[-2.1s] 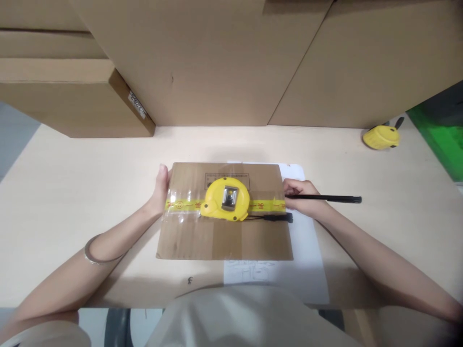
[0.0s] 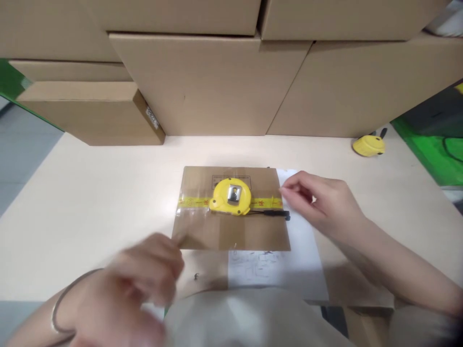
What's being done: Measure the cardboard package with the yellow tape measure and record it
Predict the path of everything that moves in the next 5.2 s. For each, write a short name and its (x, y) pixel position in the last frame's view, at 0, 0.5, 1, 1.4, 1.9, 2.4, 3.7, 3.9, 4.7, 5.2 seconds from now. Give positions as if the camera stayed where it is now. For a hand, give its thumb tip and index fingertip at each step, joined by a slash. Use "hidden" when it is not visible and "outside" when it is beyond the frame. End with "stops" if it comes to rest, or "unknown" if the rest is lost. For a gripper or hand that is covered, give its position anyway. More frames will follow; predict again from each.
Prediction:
yellow tape measure: (231, 196) (233, 195) (236, 185) (185, 186) (275, 184) (314, 193) (271, 244) (268, 230) (255, 147) (254, 147)
right hand: (280, 189)/(288, 196) (223, 204)/(230, 181) (215, 208)/(223, 183) (176, 205)/(181, 186) (262, 205)/(265, 184) (301, 208)/(307, 192) (279, 250)/(260, 249) (274, 233)/(254, 233) (256, 160)/(243, 143) (256, 157)/(242, 141)

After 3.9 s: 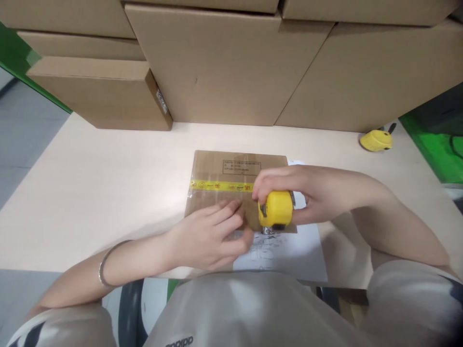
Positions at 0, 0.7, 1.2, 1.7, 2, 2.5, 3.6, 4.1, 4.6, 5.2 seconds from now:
small cardboard package with yellow tape: (241, 190) (241, 190) (241, 190) (241, 190) (241, 190) (236, 191) (246, 189) (250, 185) (251, 186) (242, 195)
yellow tape measure: (277, 210) (267, 132) (265, 132) (273, 220) (313, 186) (326, 161) (225, 165) hidden hidden (263, 128)
left hand: (243, 248)/(249, 233) (250, 251)/(271, 229) (249, 250)/(272, 228) (243, 238)/(288, 250) (230, 246)/(252, 242) (184, 169)/(206, 153) (204, 227)/(187, 166) (202, 222)/(195, 172) (198, 226)/(187, 168) (194, 165)/(202, 153)
right hand: (283, 213)/(264, 212) (268, 144)/(254, 127) (268, 142)/(254, 126) (277, 223)/(264, 212) (299, 206)/(305, 177) (303, 175)/(311, 161) (217, 189)/(238, 166) unknown

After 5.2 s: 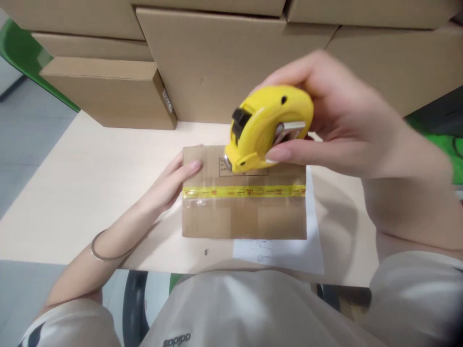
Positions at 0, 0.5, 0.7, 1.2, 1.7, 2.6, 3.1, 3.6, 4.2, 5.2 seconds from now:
small cardboard package with yellow tape: (245, 193) (236, 188) (236, 188) (234, 189) (238, 194) stops
yellow tape measure: (270, 125) (234, 185) (236, 193) stops
black pen: (296, 193) (296, 193) (296, 193) (287, 176) (324, 171) (318, 172) stops
white paper record sheet: (279, 248) (279, 248) (279, 248) (279, 248) (306, 196) (298, 212) stops
left hand: (199, 162)/(206, 152) (208, 157)/(212, 153) (202, 157)/(206, 154) (201, 160)/(203, 157) (197, 164)/(199, 160) (199, 163)/(205, 159) stops
right hand: (257, 159)/(252, 118) (238, 177)/(238, 162) (286, 151)/(302, 166) (288, 182)/(290, 189) (278, 176)/(288, 175) (273, 183)/(286, 181) stops

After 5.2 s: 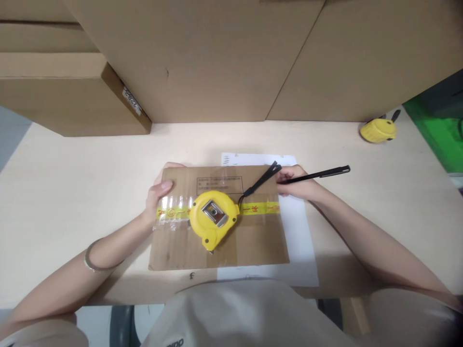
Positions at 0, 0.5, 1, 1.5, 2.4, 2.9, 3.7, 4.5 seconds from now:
yellow tape measure: (213, 218) (213, 218) (213, 218) (213, 218) (213, 218) (213, 218) (213, 218) (181, 202)
black pen: (315, 175) (315, 173) (315, 173) (315, 174) (315, 174) (319, 164) (278, 169) (278, 169)
left hand: (170, 180)/(181, 170) (170, 181)/(180, 170) (169, 180)/(180, 171) (170, 180)/(180, 170) (169, 181)/(180, 170) (168, 180)/(180, 170) (142, 175)/(176, 185) (150, 195)/(175, 185)
right hand: (266, 189)/(279, 186) (267, 189)/(279, 185) (269, 188)/(280, 185) (268, 188)/(279, 185) (270, 188)/(278, 185) (270, 181)/(282, 182) (227, 222)/(214, 183) (177, 222)/(177, 198)

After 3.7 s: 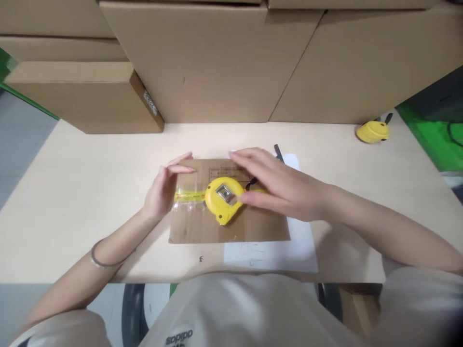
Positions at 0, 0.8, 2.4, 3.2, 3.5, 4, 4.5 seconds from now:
yellow tape measure: (225, 199) (197, 185) (268, 225) (257, 151) (249, 134) (262, 208) (305, 173)
left hand: (164, 163)/(190, 174) (170, 179)/(189, 175) (169, 212)/(188, 192) (238, 264)/(259, 238) (235, 264)/(258, 238) (239, 270)/(249, 248) unknown
right hand: (238, 199)/(225, 171) (193, 202)/(193, 183) (265, 232)/(249, 231) (257, 164)/(238, 150) (251, 146)/(232, 128) (268, 210)/(251, 202) (300, 183)/(297, 174)

